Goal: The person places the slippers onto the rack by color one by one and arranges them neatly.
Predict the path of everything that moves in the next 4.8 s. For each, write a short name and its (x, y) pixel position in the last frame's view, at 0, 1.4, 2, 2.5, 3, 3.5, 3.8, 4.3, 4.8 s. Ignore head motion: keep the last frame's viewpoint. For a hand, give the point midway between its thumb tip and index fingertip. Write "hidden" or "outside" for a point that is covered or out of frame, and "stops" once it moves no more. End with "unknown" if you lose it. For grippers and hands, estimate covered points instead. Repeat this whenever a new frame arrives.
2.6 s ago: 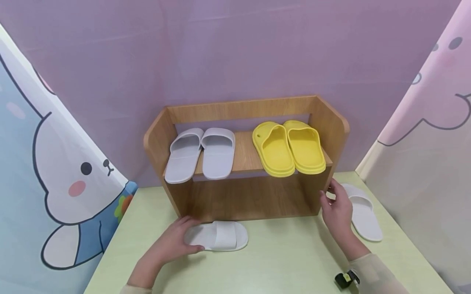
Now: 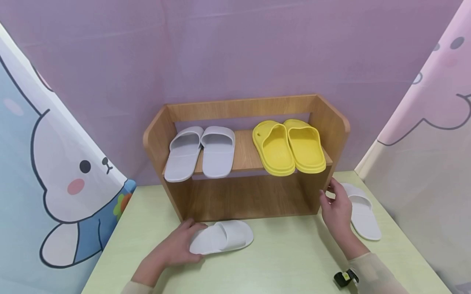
white slipper: (222, 237) (218, 215) (216, 206) (214, 199) (212, 195) (212, 194) (212, 194) stops
left hand: (204, 243) (202, 227) (203, 218) (204, 213) (205, 208) (207, 206) (207, 207) (207, 209) (209, 213)

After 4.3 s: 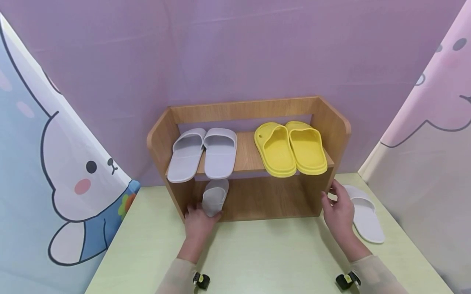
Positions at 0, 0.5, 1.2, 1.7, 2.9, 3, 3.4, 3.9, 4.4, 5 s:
left hand: (209, 210) (211, 213) (213, 213) (210, 213) (185, 219) (182, 218) (178, 211) (175, 201) stops

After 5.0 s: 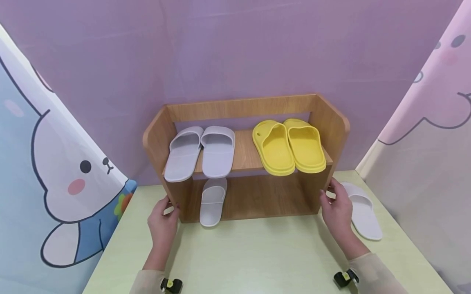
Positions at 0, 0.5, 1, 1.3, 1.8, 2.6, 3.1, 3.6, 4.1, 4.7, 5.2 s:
white slipper: (362, 211) (362, 211) (362, 211) (362, 211) (358, 208) (358, 208) (357, 208) (355, 205) (354, 190) (354, 182) (354, 176)
right hand: (324, 185) (327, 187) (342, 198) (355, 205) (364, 211) (362, 218) (362, 221) (359, 215) (358, 205) (356, 199) (357, 194)

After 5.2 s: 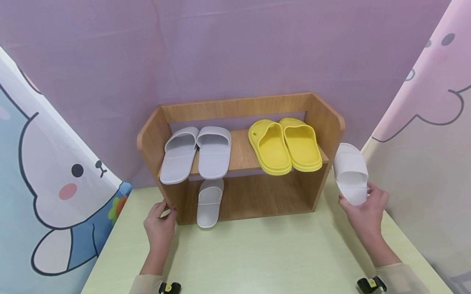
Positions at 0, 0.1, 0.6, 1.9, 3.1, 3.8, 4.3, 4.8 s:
white slipper: (351, 175) (352, 174) (355, 171) (357, 169) (322, 177) (293, 184) (277, 191) (262, 200)
right hand: (353, 192) (353, 191) (356, 188) (353, 188) (327, 196) (304, 201) (289, 206) (275, 214)

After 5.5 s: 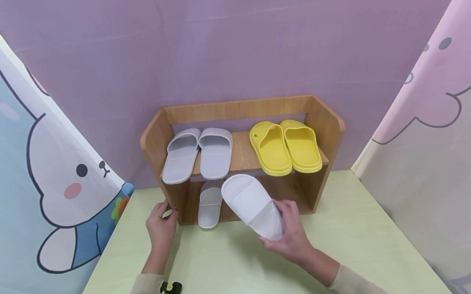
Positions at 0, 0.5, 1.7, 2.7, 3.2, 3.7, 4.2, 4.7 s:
white slipper: (252, 206) (250, 205) (243, 195) (240, 193) (239, 197) (236, 198) (235, 199) hidden
right hand: (266, 221) (261, 219) (249, 206) (243, 205) (240, 211) (235, 214) (234, 215) unknown

